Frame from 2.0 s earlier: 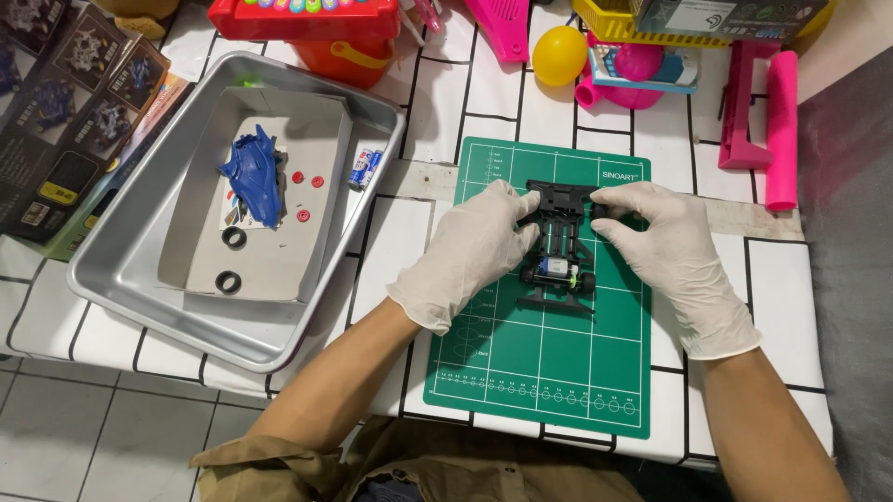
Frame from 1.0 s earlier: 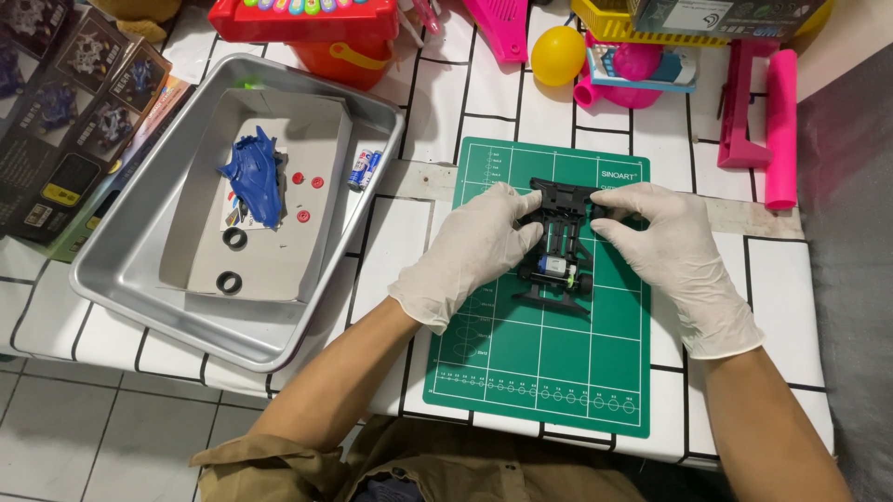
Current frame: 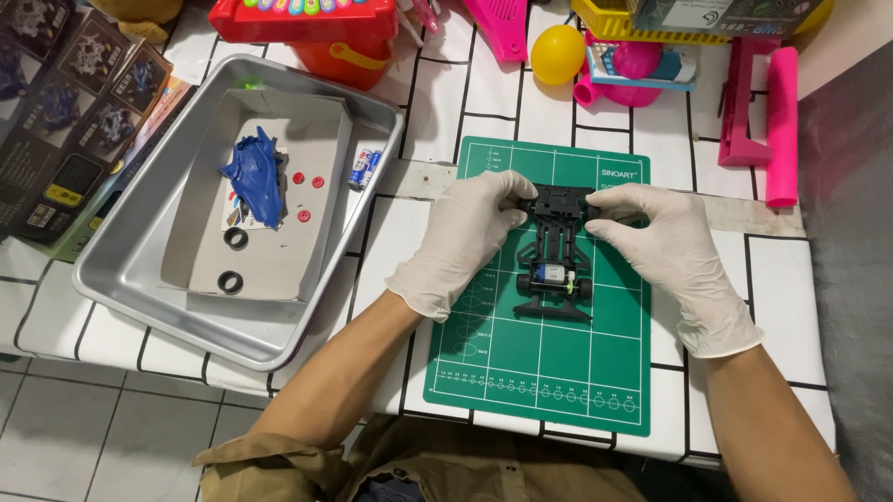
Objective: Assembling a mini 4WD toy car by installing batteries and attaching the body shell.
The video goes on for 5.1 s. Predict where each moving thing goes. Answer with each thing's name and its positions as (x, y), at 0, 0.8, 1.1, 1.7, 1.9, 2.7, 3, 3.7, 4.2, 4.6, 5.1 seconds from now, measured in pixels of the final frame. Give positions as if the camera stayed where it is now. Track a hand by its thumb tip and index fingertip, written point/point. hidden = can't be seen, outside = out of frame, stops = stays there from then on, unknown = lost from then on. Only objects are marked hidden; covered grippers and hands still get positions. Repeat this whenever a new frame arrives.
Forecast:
black toy car chassis: (555, 250) (557, 251) (557, 251) (556, 252) (555, 254) (551, 253) (551, 255) (554, 247) (562, 240) (578, 249) (583, 257)
left hand: (520, 220)/(531, 197) (526, 224)/(534, 199) (524, 225)/(533, 202) (523, 221)/(533, 201) (524, 222)/(532, 201) (526, 217)/(534, 197) (526, 221)/(531, 200) (533, 214)/(536, 184) (550, 202)/(531, 177) (557, 217)/(547, 187) (434, 176)/(439, 145)
right hand: (591, 229)/(587, 199) (594, 227)/(589, 197) (593, 224)/(587, 196) (594, 224)/(587, 196) (593, 225)/(585, 195) (585, 224)/(584, 197) (583, 226)/(585, 197) (586, 220)/(595, 191) (593, 205)/(626, 144) (564, 216)/(591, 160) (558, 221)/(586, 163)

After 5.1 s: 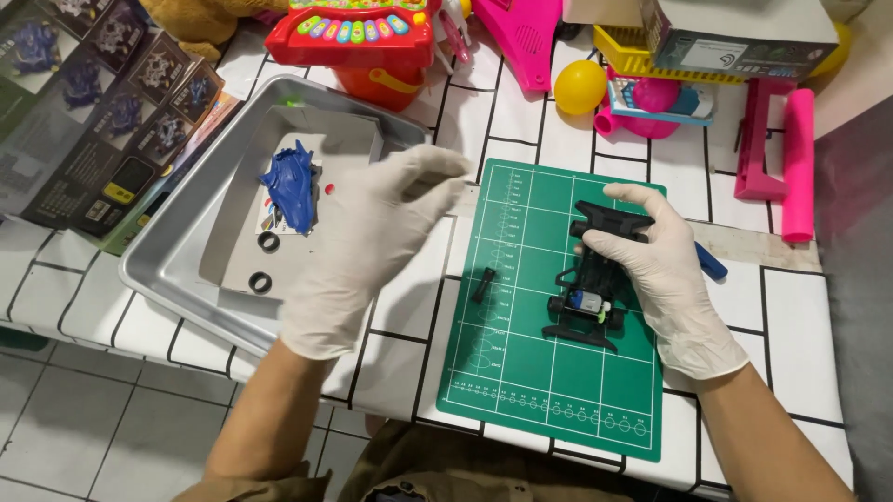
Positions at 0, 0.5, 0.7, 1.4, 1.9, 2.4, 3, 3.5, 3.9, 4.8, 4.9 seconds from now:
black rubber tire: (268, 241) (266, 236) (271, 216) (560, 218) (570, 225) (571, 228) (571, 234) (575, 226) (575, 230) stops
left hand: (461, 190)/(468, 162) (273, 247)/(264, 236) (286, 225)/(284, 208) (562, 232)/(569, 201) (573, 237)/(576, 206) (570, 240)/(570, 210) (575, 246)/(569, 218) (580, 236)/(574, 206) (574, 240)/(569, 214) (574, 248)/(569, 219) (575, 248)/(570, 219)

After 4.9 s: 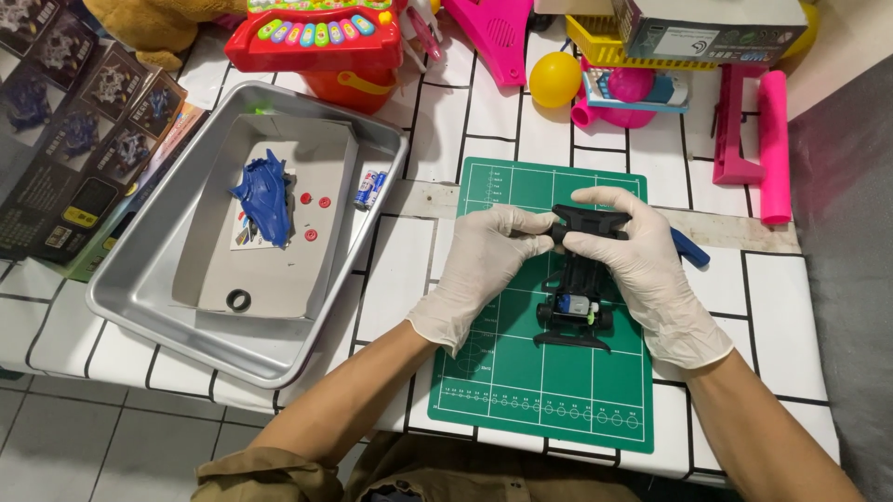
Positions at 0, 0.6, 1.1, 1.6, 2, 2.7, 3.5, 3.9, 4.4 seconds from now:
black toy car chassis: (580, 276) (581, 276) (581, 277) (581, 270) (583, 273) (576, 268) (575, 259) (583, 251) (569, 224)
black rubber tire: (558, 233) (558, 233) (560, 233) (565, 224) (564, 226) (557, 223) (552, 216) (554, 211) (534, 184)
black rubber tire: (239, 300) (239, 300) (239, 300) (239, 300) (239, 300) (332, 297) (472, 293) (558, 283) (539, 253)
left hand: (558, 246)/(551, 217) (558, 247)/(550, 217) (559, 247)/(552, 220) (561, 236)/(554, 209) (559, 239)/(554, 212) (282, 278)/(279, 277) (473, 305)/(497, 288) (553, 285)/(572, 270) (540, 245)/(563, 230)
right hand: (556, 242)/(576, 191) (554, 243)/(574, 193) (554, 241)/(573, 193) (568, 229)/(584, 182) (564, 235)/(589, 181) (569, 237)/(584, 182) (577, 229)/(591, 174) (577, 227)/(601, 169) (558, 257)/(569, 182)

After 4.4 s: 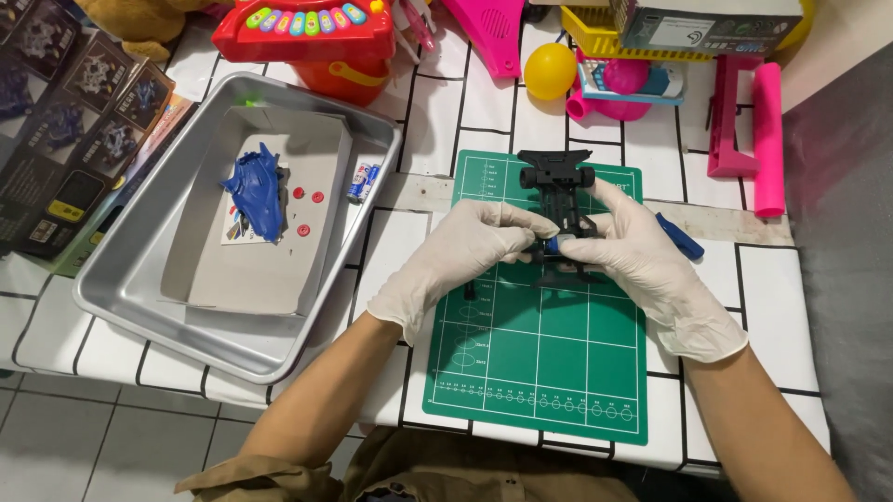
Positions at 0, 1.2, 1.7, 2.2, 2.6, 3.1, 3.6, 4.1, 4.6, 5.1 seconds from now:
black toy car chassis: (562, 218) (584, 201) (585, 201) (582, 204) (588, 195) (586, 199) stops
black rubber tire: (527, 177) (557, 158) (558, 160) (554, 165) (566, 151) (561, 157) (557, 159) stops
black rubber tire: (532, 247) (539, 240) (541, 242) (540, 244) (543, 234) (545, 239) (545, 241) (543, 242) (545, 241) (550, 232)
left hand: (533, 239)/(556, 224) (539, 258)/(539, 222) (541, 260)/(535, 225) (544, 262)/(535, 229) (547, 256)/(538, 217) (546, 258)/(539, 226) (545, 259)/(536, 227) (545, 260)/(537, 227) (545, 258)/(538, 227) (549, 259)/(544, 210)
right hand: (551, 251)/(563, 175) (545, 253)/(566, 198) (542, 254)/(565, 200) (539, 257)/(562, 206) (548, 244)/(568, 194) (546, 251)/(564, 201) (544, 254)/(565, 203) (544, 253)/(565, 203) (541, 253)/(564, 200) (561, 242)/(568, 197)

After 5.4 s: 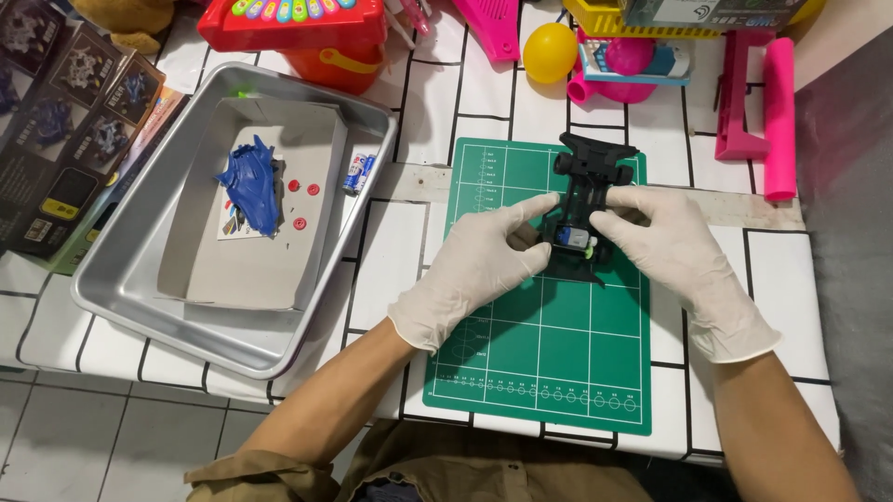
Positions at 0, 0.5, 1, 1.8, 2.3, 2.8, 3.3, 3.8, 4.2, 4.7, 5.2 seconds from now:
black toy car chassis: (582, 211) (567, 221) stops
black rubber tire: (562, 163) (539, 184) stops
black rubber tire: (547, 230) (537, 245) (540, 250) (540, 250) (540, 250) (540, 250) (540, 250) (540, 250) (540, 250) (540, 250) hidden
blue and white AA battery: (364, 172) (364, 172) (364, 172) (364, 172) (364, 172) (364, 172) (363, 173) (362, 174) (359, 173) (458, 196) (504, 232)
blue and white AA battery: (354, 169) (354, 169) (354, 169) (354, 169) (354, 169) (354, 169) (353, 172) (352, 175) (347, 178) (444, 207) (491, 239)
left hand: (544, 253)/(553, 199) (546, 258)/(540, 211) (546, 253)/(543, 208) (545, 256)/(542, 211) (492, 197)/(505, 169) (330, 181)/(337, 137) (326, 167)/(381, 154) (319, 169)/(369, 163) (334, 185)/(372, 147) (442, 228)/(473, 171) (488, 252)/(528, 192)
right hand: (587, 215)/(589, 206) (585, 225)/(589, 200) (616, 207)/(594, 177) (617, 220)/(576, 184) (629, 207)/(598, 180) (618, 203)/(594, 183) (624, 202)/(603, 180) (621, 202)/(601, 182) (621, 202)/(600, 181) (583, 220)/(577, 189) (514, 255)/(514, 215)

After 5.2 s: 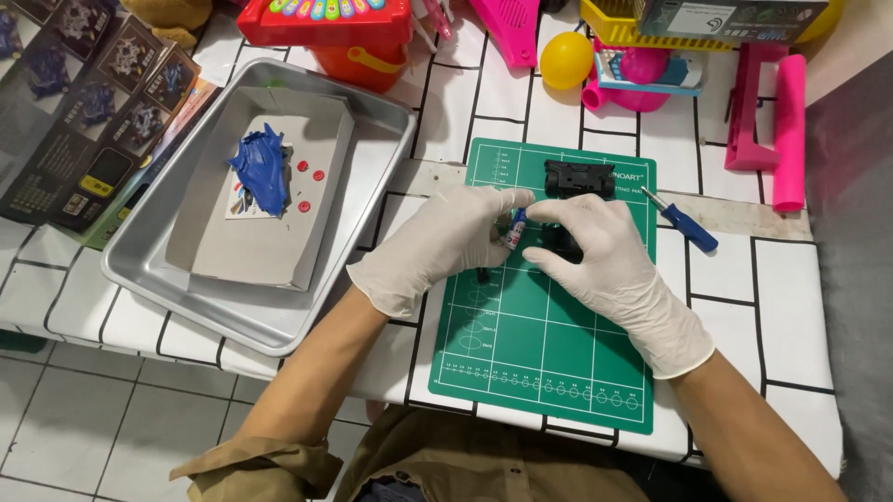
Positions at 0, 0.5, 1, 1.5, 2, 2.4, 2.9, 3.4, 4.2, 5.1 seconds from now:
blue and white AA battery: (515, 229) (584, 185) (635, 179) (604, 196) (609, 195) (591, 203) (586, 207) (581, 212) (582, 211) hidden
left hand: (499, 248)/(540, 191) (590, 215)/(584, 161) (583, 209)/(582, 168) (568, 273)/(561, 224) (564, 267)/(556, 227) (564, 264)/(560, 224) (563, 261)/(551, 229) (561, 266)/(564, 226) (498, 239)/(510, 225) (575, 208)/(586, 197)
right hand: (524, 251)/(525, 211) (601, 203)/(596, 170) (624, 179)/(646, 155) (603, 199)/(617, 188) (612, 194)/(619, 175) (592, 191)/(598, 183) (593, 194)/(590, 182) (587, 200)/(587, 184) (603, 192)/(597, 178) (577, 212)/(579, 191)

